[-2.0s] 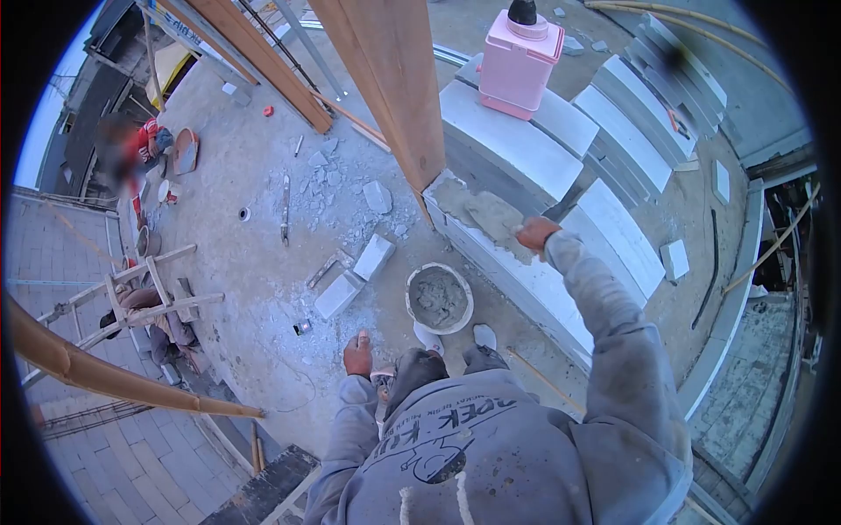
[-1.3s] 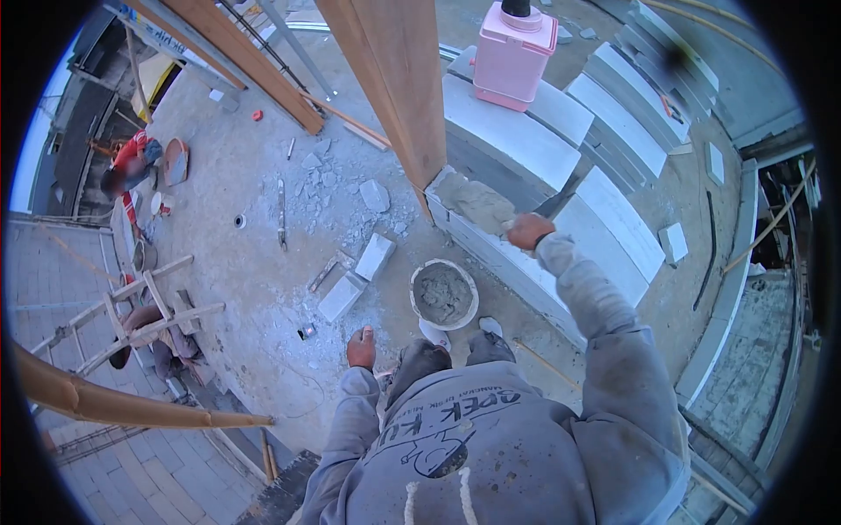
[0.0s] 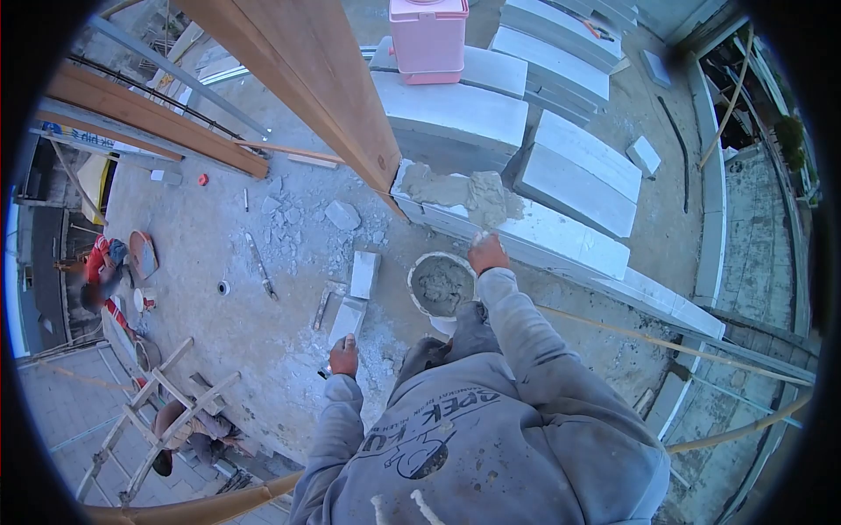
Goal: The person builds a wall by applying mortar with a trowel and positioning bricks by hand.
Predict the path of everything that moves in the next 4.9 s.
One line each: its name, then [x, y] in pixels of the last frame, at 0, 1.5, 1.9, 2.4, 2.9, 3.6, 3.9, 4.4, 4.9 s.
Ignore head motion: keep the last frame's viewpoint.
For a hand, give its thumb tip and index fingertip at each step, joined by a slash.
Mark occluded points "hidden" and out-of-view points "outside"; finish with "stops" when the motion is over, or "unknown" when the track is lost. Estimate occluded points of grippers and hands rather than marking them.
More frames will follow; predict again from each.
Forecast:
mortar trowel with wooden handle: [486, 213] [412, 187] [410, 182] [451, 202] [419, 190] [481, 194] [520, 191] [565, 220] [629, 354]
left hand: [348, 336]/[350, 339] [337, 348]/[340, 351] [337, 351]/[341, 354] [352, 336]/[354, 338] [343, 353]/[348, 357] [376, 334]/[376, 337] [404, 334]/[401, 337] [464, 348]/[458, 349] [503, 354]/[495, 355]
right hand: [476, 237]/[488, 239] [388, 220]/[390, 215] [389, 205]/[395, 205] [441, 219]/[452, 224] [410, 228]/[413, 220] [477, 213]/[480, 219] [525, 218]/[526, 221] [582, 250]/[579, 249] [625, 381]/[625, 380]

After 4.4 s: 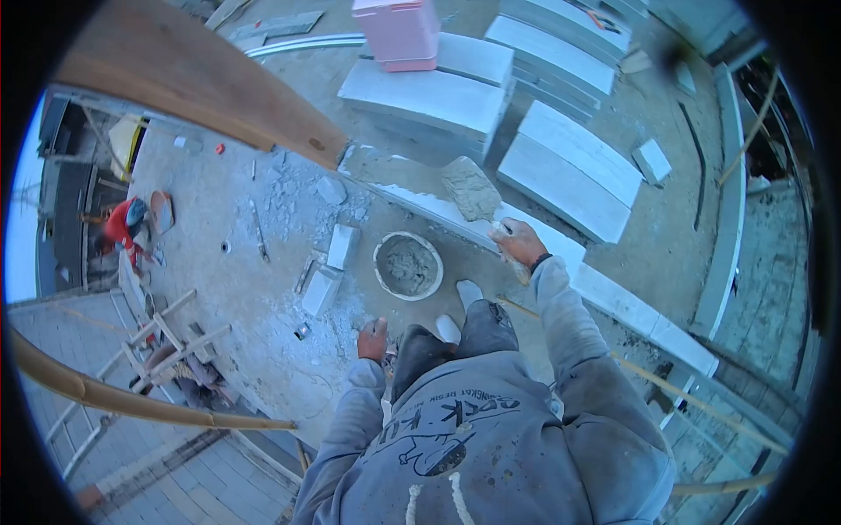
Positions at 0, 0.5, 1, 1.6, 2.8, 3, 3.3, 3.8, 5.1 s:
mortar trowel with wooden handle: [478, 202] [553, 365] [562, 371] [599, 334] [580, 319] [603, 316] [571, 298] [594, 327] [594, 330]
left hand: [379, 319]/[380, 320] [418, 333]/[416, 334] [415, 366]/[410, 364] [441, 362]/[433, 358] [439, 364]/[433, 347] [444, 365]/[435, 350] [444, 368]/[433, 352] stops
right hand: [492, 236]/[497, 235] [543, 395]/[545, 394] [548, 388]/[543, 388] [577, 337]/[577, 336] [559, 327]/[557, 331] [597, 323]/[585, 323] [561, 310]/[548, 312] [583, 334]/[575, 338] [588, 335]/[581, 341]

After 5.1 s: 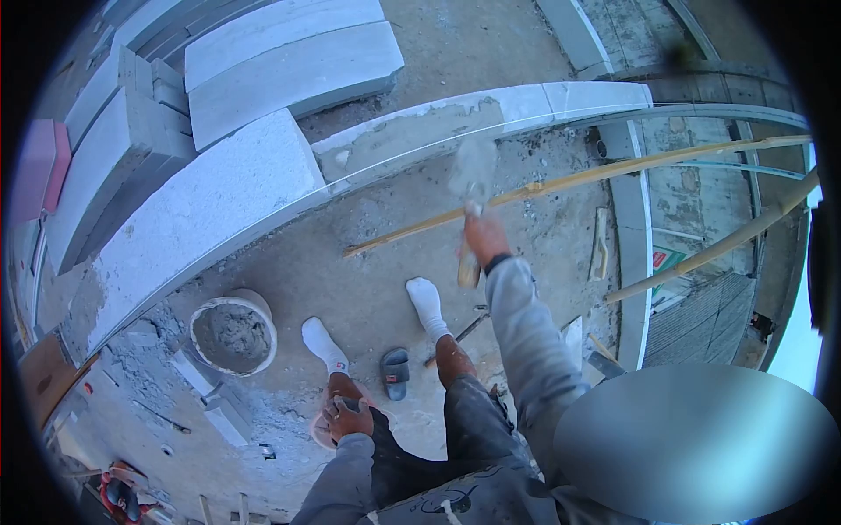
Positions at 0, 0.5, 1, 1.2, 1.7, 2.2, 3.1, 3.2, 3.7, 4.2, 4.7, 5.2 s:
mortar trowel with wooden handle: [472, 188] [421, 203] [307, 332] [247, 338] [246, 329] [254, 361] [209, 370] [221, 371] [481, 320] [602, 140] [517, 143] [574, 153]
right hand: [469, 204]/[469, 218] [428, 225]/[410, 242] [323, 357]/[325, 333] [281, 354]/[268, 333] [258, 338]/[260, 334] [281, 392]/[270, 367] [226, 383]/[231, 374] [240, 383]/[244, 376] [536, 339]/[530, 333] [599, 179]/[603, 175] [520, 167]/[529, 159] [569, 193]/[572, 188]

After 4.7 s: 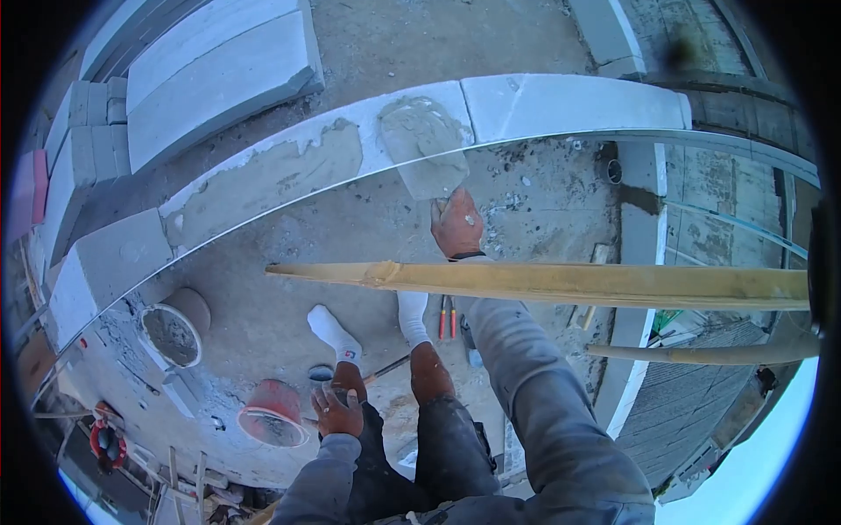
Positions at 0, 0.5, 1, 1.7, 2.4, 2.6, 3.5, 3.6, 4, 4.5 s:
mortar trowel with wooden handle: [434, 171] [512, 199] [452, 139] [585, 150] [385, 175] [394, 175] [566, 145] [593, 156] [493, 355] [154, 296]
right hand: [432, 208]/[450, 195] [482, 267]/[496, 257] [483, 195]/[507, 190] [587, 187]/[598, 197] [424, 214]/[447, 210] [440, 224]/[460, 209] [575, 189]/[587, 192] [593, 200]/[604, 204] [492, 364]/[497, 366] [174, 340]/[180, 340]

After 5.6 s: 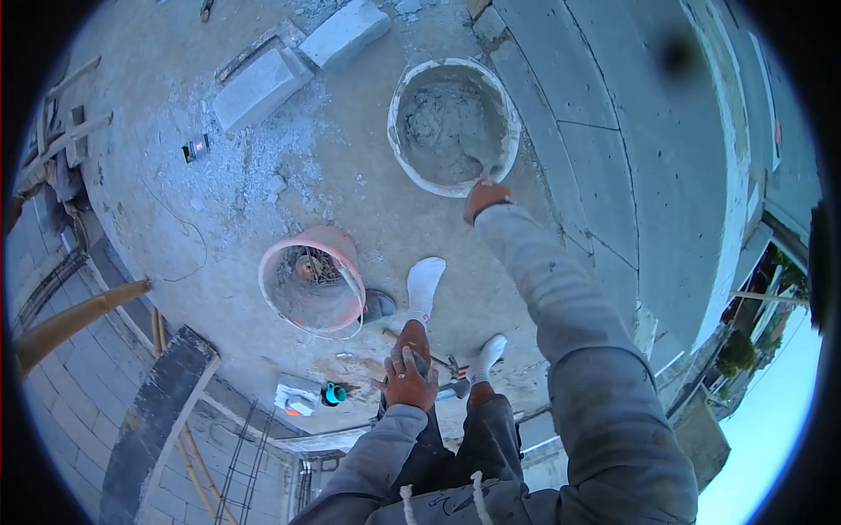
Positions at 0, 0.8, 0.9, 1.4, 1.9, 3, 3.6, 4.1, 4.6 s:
mortar trowel with wooden handle: [481, 160] [429, 157] [431, 150] [536, 259] [634, 352] [617, 358] [607, 331] [637, 327] [660, 337]
right hand: [476, 201]/[483, 188] [417, 200]/[422, 192] [428, 199]/[427, 190] [528, 326]/[515, 313] [606, 364]/[605, 358] [593, 377]/[596, 372] [579, 362]/[582, 353] [616, 344]/[612, 337] [635, 357]/[638, 353]

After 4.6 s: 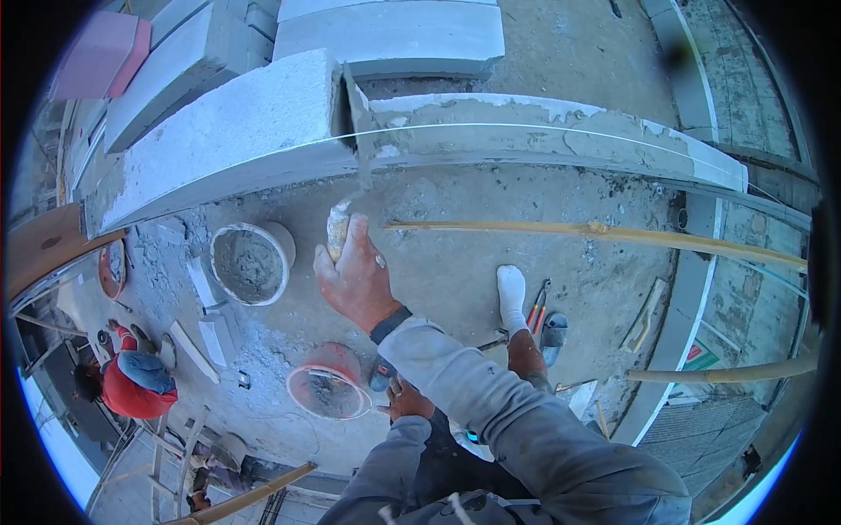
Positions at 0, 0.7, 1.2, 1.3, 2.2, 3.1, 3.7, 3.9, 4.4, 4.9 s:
mortar trowel with wooden handle: [359, 164] [404, 157] [409, 170] [397, 170] [386, 252] [615, 283] [628, 183] [589, 250] [300, 332] [204, 279]
left hand: [425, 396]/[400, 376] [435, 379]/[404, 373] unknown
right hand: [323, 251]/[348, 228] [413, 250]/[424, 220] [395, 260]/[411, 243] [379, 248]/[395, 232] [380, 330]/[396, 308] [585, 332]/[588, 326] [587, 210]/[598, 207] [571, 283]/[585, 267] [348, 354]/[358, 338] [315, 344]/[327, 331]

